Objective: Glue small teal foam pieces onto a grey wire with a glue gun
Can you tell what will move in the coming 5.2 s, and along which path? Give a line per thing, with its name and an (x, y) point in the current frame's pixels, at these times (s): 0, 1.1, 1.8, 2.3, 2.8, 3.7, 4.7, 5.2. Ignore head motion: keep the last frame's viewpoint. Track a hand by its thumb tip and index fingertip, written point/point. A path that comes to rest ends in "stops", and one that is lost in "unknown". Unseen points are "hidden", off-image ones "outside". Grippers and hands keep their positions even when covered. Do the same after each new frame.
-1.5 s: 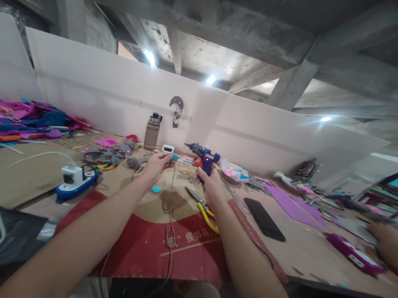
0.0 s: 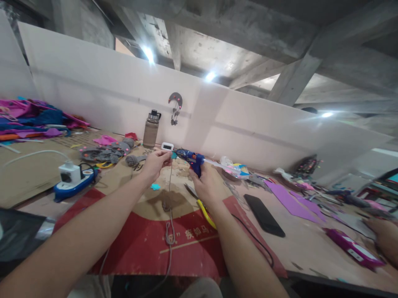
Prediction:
blue glue gun: (193, 159) (193, 159) (193, 159) (198, 159) (199, 175) hidden hidden hidden
small teal foam piece: (174, 156) (174, 155) (174, 154) (174, 154) (181, 160) (188, 167) stops
left hand: (174, 153)/(172, 154) (174, 153)/(173, 154) (174, 152)/(172, 154) (173, 152)/(171, 153) (179, 159)/(180, 158) (188, 165)/(189, 164) (188, 164)/(188, 165) (187, 166)/(187, 167)
right hand: (193, 169)/(193, 164) (193, 169)/(193, 162) (193, 169)/(192, 160) (194, 167)/(196, 160) (203, 178)/(205, 178) (192, 165)/(192, 167) (189, 167)/(187, 171) (189, 167)/(187, 174)

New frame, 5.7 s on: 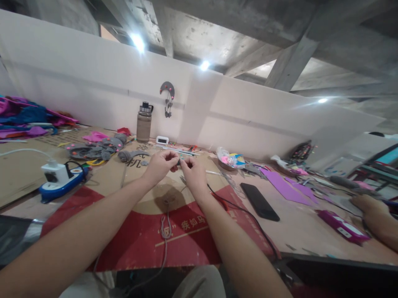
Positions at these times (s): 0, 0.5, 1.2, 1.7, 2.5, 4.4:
small teal foam piece: (180, 161) (180, 164) (180, 165) (181, 162) (155, 140) (164, 151)
grey wire: (167, 220) (167, 220) (167, 220) (168, 220) (178, 221) (164, 216)
left hand: (180, 159)/(179, 160) (182, 159)/(181, 162) (182, 159)/(181, 163) (181, 156)/(182, 161) (154, 138)/(153, 137) (164, 148)/(163, 149)
right hand: (181, 160)/(183, 167) (183, 160)/(184, 161) (182, 161)/(183, 163) (185, 159)/(184, 162) (174, 166)/(169, 169) unknown

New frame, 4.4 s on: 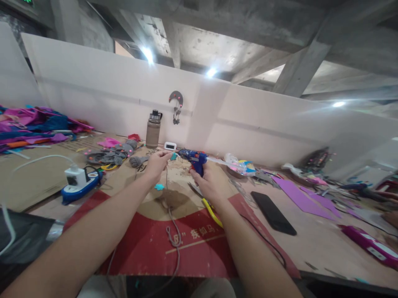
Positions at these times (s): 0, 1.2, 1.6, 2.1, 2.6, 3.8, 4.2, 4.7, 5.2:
blue glue gun: hidden (195, 160) (195, 160) (195, 160) (195, 160) hidden (204, 173) (215, 179) (215, 179)
small teal foam piece: (174, 156) (174, 156) (174, 156) (174, 157) (174, 156) (175, 156) (179, 157) (187, 162) (190, 166)
grey wire: (173, 222) (173, 223) (173, 223) (173, 223) (173, 223) (173, 223) (174, 224) (175, 225) (181, 230)
left hand: (174, 154)/(172, 155) (174, 154)/(172, 155) (174, 154)/(173, 155) (174, 154)/(172, 155) (174, 153)/(173, 155) (175, 154)/(173, 155) (178, 155)/(178, 156) (184, 161)/(185, 160) (192, 163)/(190, 163)

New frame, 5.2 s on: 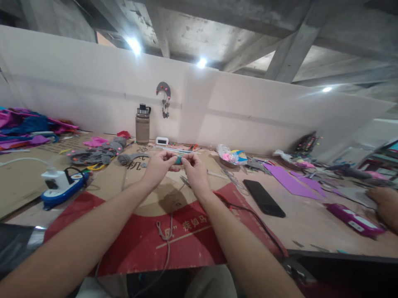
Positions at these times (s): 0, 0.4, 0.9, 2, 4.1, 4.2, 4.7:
blue glue gun: (204, 171) (204, 171) (204, 171) (204, 171) (200, 145) (197, 143) (185, 150)
small teal foam piece: (178, 161) (178, 161) (180, 159) (180, 160) (164, 145) stops
grey wire: (171, 225) (179, 224) (179, 225) (179, 224) (171, 215) stops
left hand: (179, 157)/(178, 158) (179, 157)/(177, 158) (179, 157)/(178, 158) (179, 157)/(179, 159) (163, 145)/(161, 145) stops
right hand: (183, 158)/(183, 159) (182, 161)/(181, 160) (181, 162)/(178, 162) (182, 161)/(179, 163) (197, 160)/(197, 151) (193, 158)/(194, 150) (184, 161)/(183, 156)

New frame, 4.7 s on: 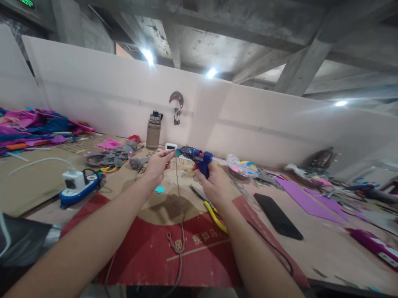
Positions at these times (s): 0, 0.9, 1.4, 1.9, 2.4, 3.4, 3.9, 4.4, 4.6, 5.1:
blue glue gun: (200, 158) (197, 159) (198, 160) (197, 159) (200, 159) (220, 180) stops
small teal foam piece: (178, 153) (178, 153) (178, 153) (178, 153) (178, 152) (188, 160) (192, 163) stops
grey wire: (182, 223) (183, 225) (182, 225) (182, 226) (182, 226) (184, 227) (185, 231) stops
left hand: (177, 152)/(175, 152) (178, 153)/(176, 152) (177, 152)/(176, 151) (178, 152)/(176, 151) (177, 152)/(175, 151) (187, 160)/(186, 159) (190, 165)/(191, 164) (194, 163)/(194, 164) stops
right hand: (198, 169)/(197, 164) (196, 170)/(195, 165) (197, 170)/(195, 163) (197, 170)/(195, 163) (198, 170)/(197, 163) (210, 169)/(211, 170) (193, 167)/(196, 165) (196, 165)/(194, 168) stops

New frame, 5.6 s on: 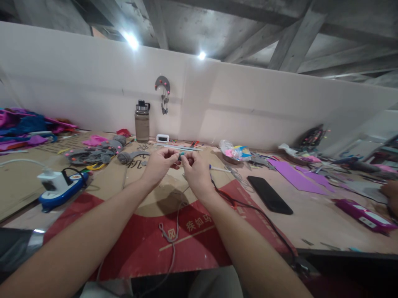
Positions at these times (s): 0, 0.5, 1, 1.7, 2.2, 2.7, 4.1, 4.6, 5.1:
small teal foam piece: (182, 155) (183, 154) (183, 155) (181, 158) (183, 159) (182, 160) (179, 165) stops
grey wire: (177, 223) (177, 223) (178, 224) (178, 225) (179, 225) (179, 224) (178, 213) stops
left hand: (181, 154)/(180, 156) (181, 154)/(182, 156) (183, 155)/(183, 157) (182, 154)/(181, 159) (184, 157)/(181, 160) (182, 157)/(181, 161) (179, 161)/(178, 165) stops

